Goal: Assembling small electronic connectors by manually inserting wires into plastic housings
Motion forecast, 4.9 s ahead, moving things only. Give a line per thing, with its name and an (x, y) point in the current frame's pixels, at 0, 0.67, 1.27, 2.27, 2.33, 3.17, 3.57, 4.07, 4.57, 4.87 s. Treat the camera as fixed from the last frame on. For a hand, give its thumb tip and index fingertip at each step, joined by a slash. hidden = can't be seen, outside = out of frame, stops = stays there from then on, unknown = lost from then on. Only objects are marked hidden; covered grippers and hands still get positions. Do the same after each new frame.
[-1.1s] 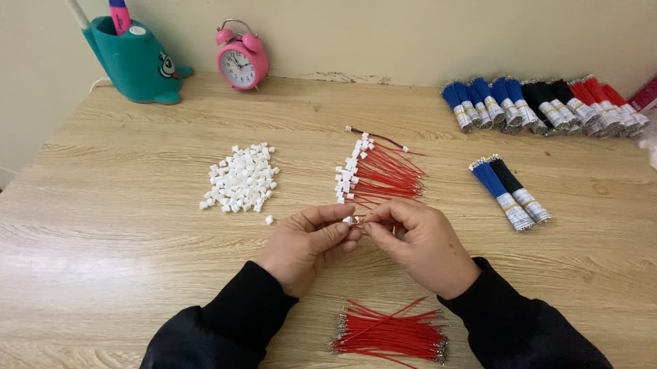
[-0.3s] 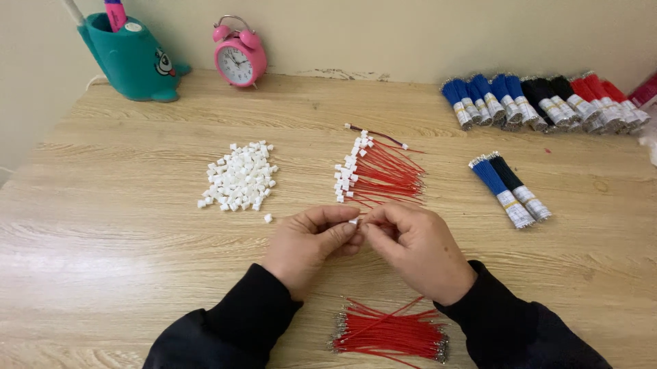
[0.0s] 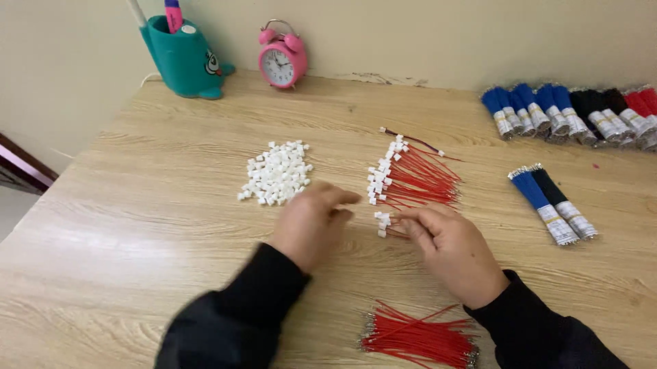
bunch of red wires with white connectors: (395, 224) (398, 225) (395, 223) (397, 226) (395, 225) (416, 232) (416, 232) (416, 232) (416, 232) (410, 220)
small bunch of red wires: hidden hidden hidden hidden hidden hidden hidden (411, 291) (480, 213) (391, 223)
left hand: (344, 215)/(355, 201) (361, 225)/(363, 216) (375, 222)/(385, 216) (379, 222)/(389, 216) (379, 222)/(390, 217) (381, 217)/(383, 196) (360, 324)/(364, 313) outside/(413, 335) outside/(415, 343) outside/(416, 327)
right hand: (404, 222)/(397, 223) (414, 218)/(410, 214) (406, 225)/(396, 221) (404, 227)/(403, 228) (401, 230)/(399, 230) (409, 356)/(408, 312) (399, 346)/(415, 329) (412, 301)/(410, 308) (484, 237)/(469, 214) (394, 230)/(394, 239)

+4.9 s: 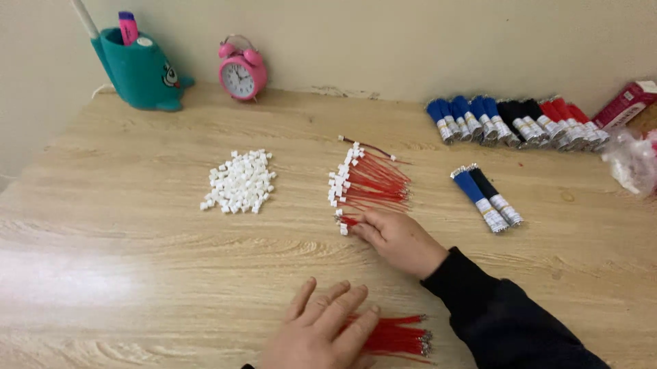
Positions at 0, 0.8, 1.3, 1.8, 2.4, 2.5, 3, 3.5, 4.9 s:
small bunch of red wires: (351, 221) (362, 224) (364, 218) (368, 216) (363, 226) (366, 224) stops
left hand: (380, 353)/(374, 311) (322, 206)/(324, 194) (277, 179)/(268, 172) (292, 183)/(288, 181) (351, 228)/(351, 230) (351, 229)/(351, 231) (338, 219)/(339, 221) (339, 221)/(341, 225) (345, 217)/(344, 219)
right hand: (353, 227)/(354, 236) (364, 230)/(354, 230) (367, 226)/(359, 218) (367, 223)/(363, 227) (360, 232)/(352, 234) (360, 232)/(355, 229) (361, 231)/(357, 229) (361, 233)/(360, 237) (360, 232)/(355, 230)

